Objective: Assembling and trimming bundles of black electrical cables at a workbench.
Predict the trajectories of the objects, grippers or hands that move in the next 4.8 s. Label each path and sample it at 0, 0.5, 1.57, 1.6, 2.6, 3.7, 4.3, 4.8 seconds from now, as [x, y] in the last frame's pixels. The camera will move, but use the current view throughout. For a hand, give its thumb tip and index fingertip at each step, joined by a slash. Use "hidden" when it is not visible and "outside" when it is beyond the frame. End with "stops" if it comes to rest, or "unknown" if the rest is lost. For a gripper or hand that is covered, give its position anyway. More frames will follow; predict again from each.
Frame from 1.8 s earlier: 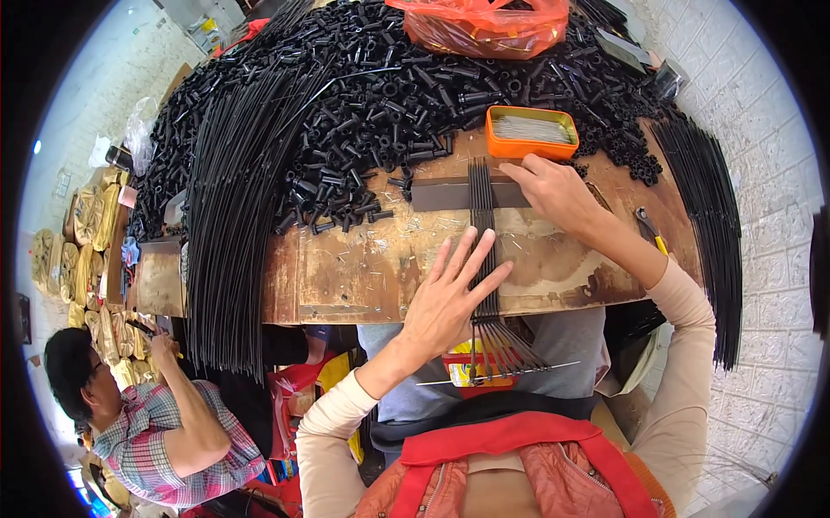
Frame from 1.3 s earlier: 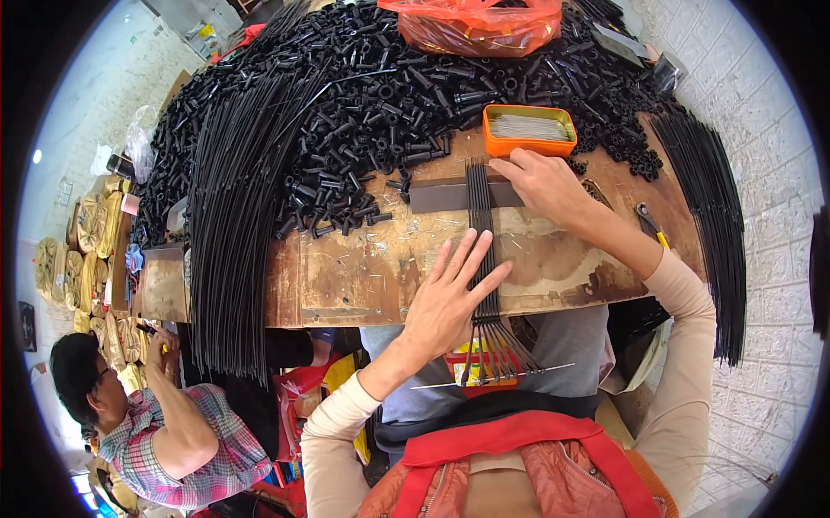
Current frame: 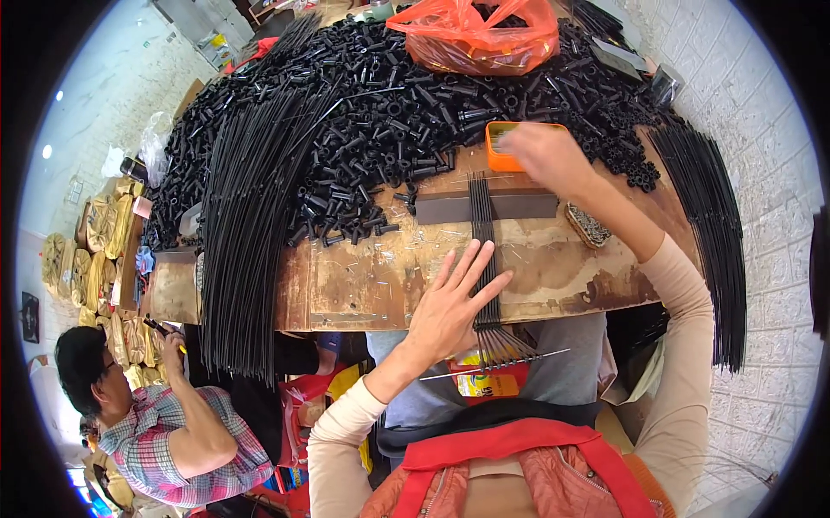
bundle of thin black rods: [485, 269] [478, 317] [481, 331] [481, 331] hidden [481, 327] [480, 290] [557, 232]
left hand: [466, 306]/[511, 272] [458, 322]/[504, 289] stops
right hand: [513, 158]/[512, 153] [532, 135]/[532, 133] [533, 196]/[512, 184] [533, 196]/[511, 185] [519, 190]/[511, 185] [502, 184]/[493, 176] [506, 370]/[470, 321] [582, 226]/[534, 226]

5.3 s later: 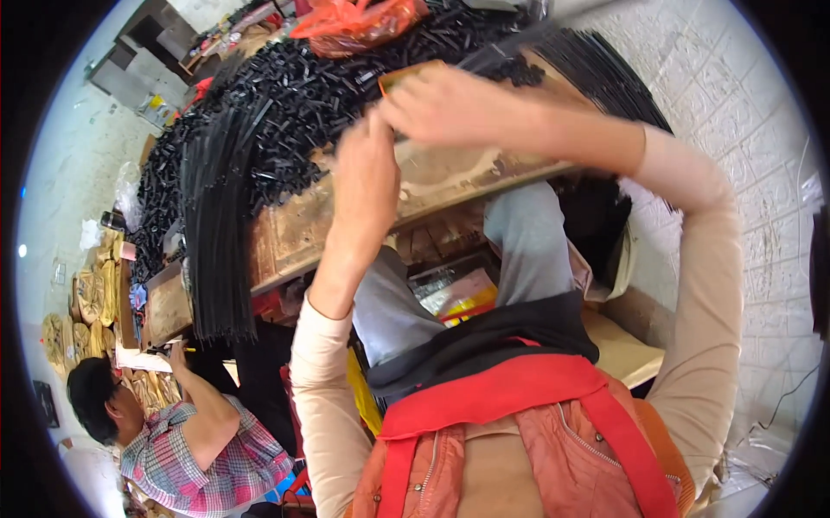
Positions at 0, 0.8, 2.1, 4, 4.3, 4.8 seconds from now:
bundle of thin black rods: [486, 58] [443, 229] [438, 222] [485, 356] stops
long black plastic sleeve: hidden hidden [324, 146] [345, 273] [354, 277] [364, 288]
short black plastic cap: hidden hidden hidden [351, 244] [352, 247] [382, 261]
left hand: [380, 132]/[380, 107] [472, 310]/[474, 296] [334, 145]/[326, 134] [355, 251]/[365, 242] [358, 251]/[366, 243] [379, 269]/[387, 262]
right hand: [406, 117]/[396, 102] [438, 242]/[439, 265] [424, 224]/[423, 222] [434, 293]/[429, 292] [429, 295]/[427, 295] [433, 304]/[432, 303]

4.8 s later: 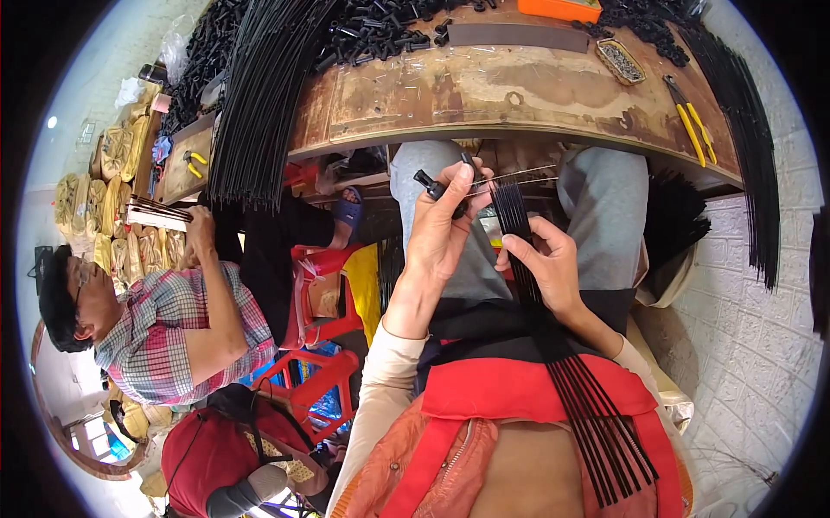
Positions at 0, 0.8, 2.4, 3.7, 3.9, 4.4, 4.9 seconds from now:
long black plastic sleeve: [434, 188] [441, 186] [444, 187] [442, 203] [443, 200] [446, 195] [448, 193]
short black plastic cap: [468, 164] [479, 163] [487, 165] [494, 176] [488, 175] [492, 178] [496, 172]
left hand: [462, 172]/[473, 168] [475, 173]/[473, 149] [484, 177]/[485, 162] [493, 199]/[492, 167] [494, 198]/[489, 169] [490, 202]/[493, 172] [493, 196]/[489, 181]
right hand: [508, 237]/[506, 236] [516, 239]/[515, 237] [518, 238]/[514, 235] [516, 239]/[516, 237] [513, 240]/[513, 235] [514, 223]/[506, 217] [517, 222]/[510, 216]

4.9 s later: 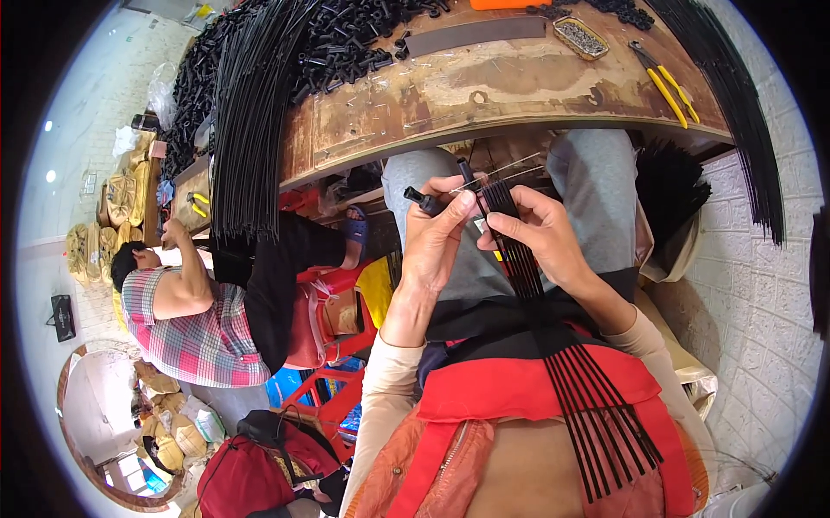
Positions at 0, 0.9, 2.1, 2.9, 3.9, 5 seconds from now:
long black plastic sleeve: [424, 201] [431, 205] [427, 219] [461, 154] [462, 151] [452, 164]
left hand: [467, 197]/[462, 183] [465, 196]/[460, 182] [452, 208]/[463, 201] [464, 164]/[467, 141] [456, 158]/[469, 141] [464, 200]/[447, 140]

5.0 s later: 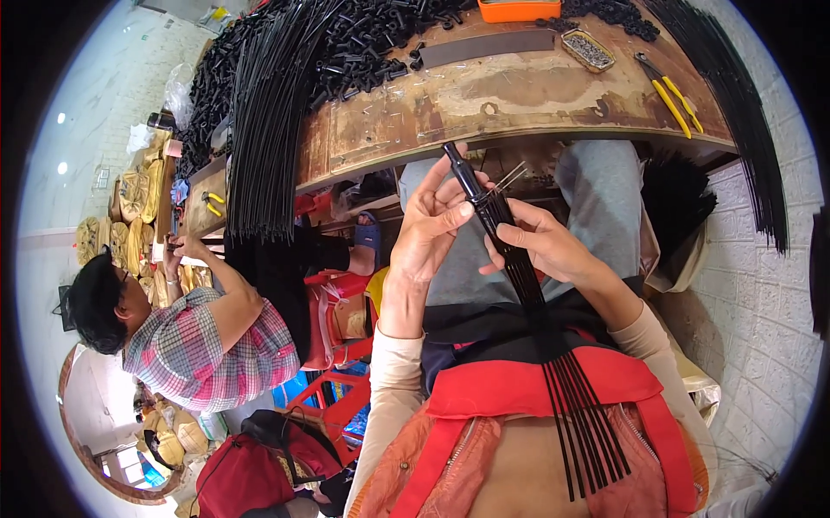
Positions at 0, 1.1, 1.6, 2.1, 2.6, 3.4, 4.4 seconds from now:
bundle of thin black rods: [539, 326] [455, 223] [434, 211] [437, 206] [444, 208] [441, 213] [447, 196]
long black plastic sleeve: [463, 174] [419, 158] [403, 155] [403, 150] [402, 157] [405, 145] [437, 120]
left hand: [474, 207]/[459, 150] [432, 202]/[425, 174] [422, 187]/[416, 158] [422, 190]/[418, 157] [422, 186]/[414, 159] [414, 168]/[428, 149] [460, 164]/[456, 151]
right hand: [502, 227]/[483, 219] [473, 212]/[467, 200] [456, 207]/[449, 200] [453, 200]/[447, 195] [454, 200]/[450, 197] [460, 200]/[455, 194] [472, 180]/[469, 171]

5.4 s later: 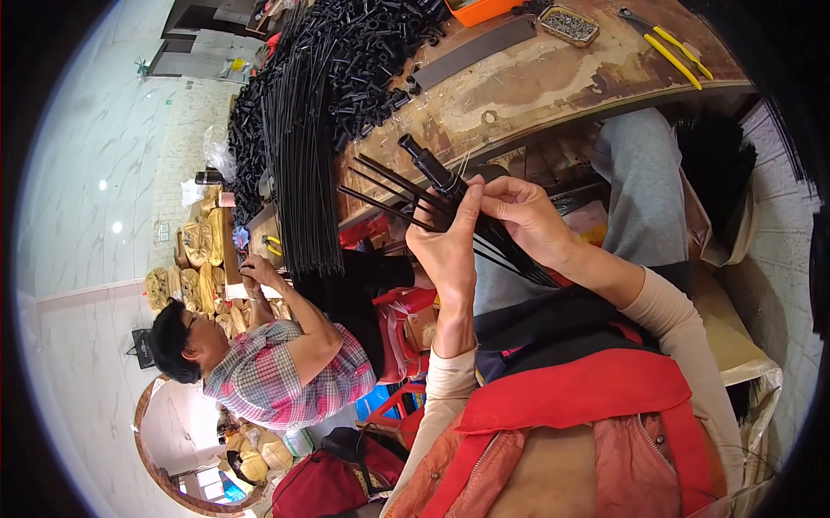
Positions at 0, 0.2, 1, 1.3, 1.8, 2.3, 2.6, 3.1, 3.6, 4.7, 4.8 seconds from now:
bundle of thin black rods: [460, 223] [462, 221] [455, 217] [455, 211] [452, 215] [457, 226] [468, 222] [511, 203] [501, 203] [509, 204] [515, 201]
long black plastic sleeve: [429, 166] [428, 165] [439, 168] [435, 160] [429, 170] [428, 181] [435, 180] [514, 181] [498, 171] [524, 172] hidden
yellow-handled pliers: [663, 44] [663, 44] [663, 44] [663, 44] [663, 44] [663, 44] [663, 44] [656, 35] [622, 155] [577, 214] [606, 249]
left hand: [476, 190]/[468, 182] [472, 190]/[466, 182] [497, 204]/[489, 187] [483, 195]/[481, 183] [477, 197]/[476, 182] [476, 203]/[482, 194] [485, 200]/[498, 195] [545, 206]/[544, 197] [545, 198]/[549, 186] [550, 224]/[559, 182] [554, 222]/[565, 181]
right hand: [488, 200]/[480, 192] [488, 201]/[482, 195] [499, 218]/[499, 210] [493, 210]/[497, 206] [486, 208]/[483, 204] [484, 210]/[463, 209] [493, 213]/[466, 206] [658, 59]/[671, 31] [629, 181]/[613, 170] [628, 187]/[607, 164] [633, 277]/[625, 246]

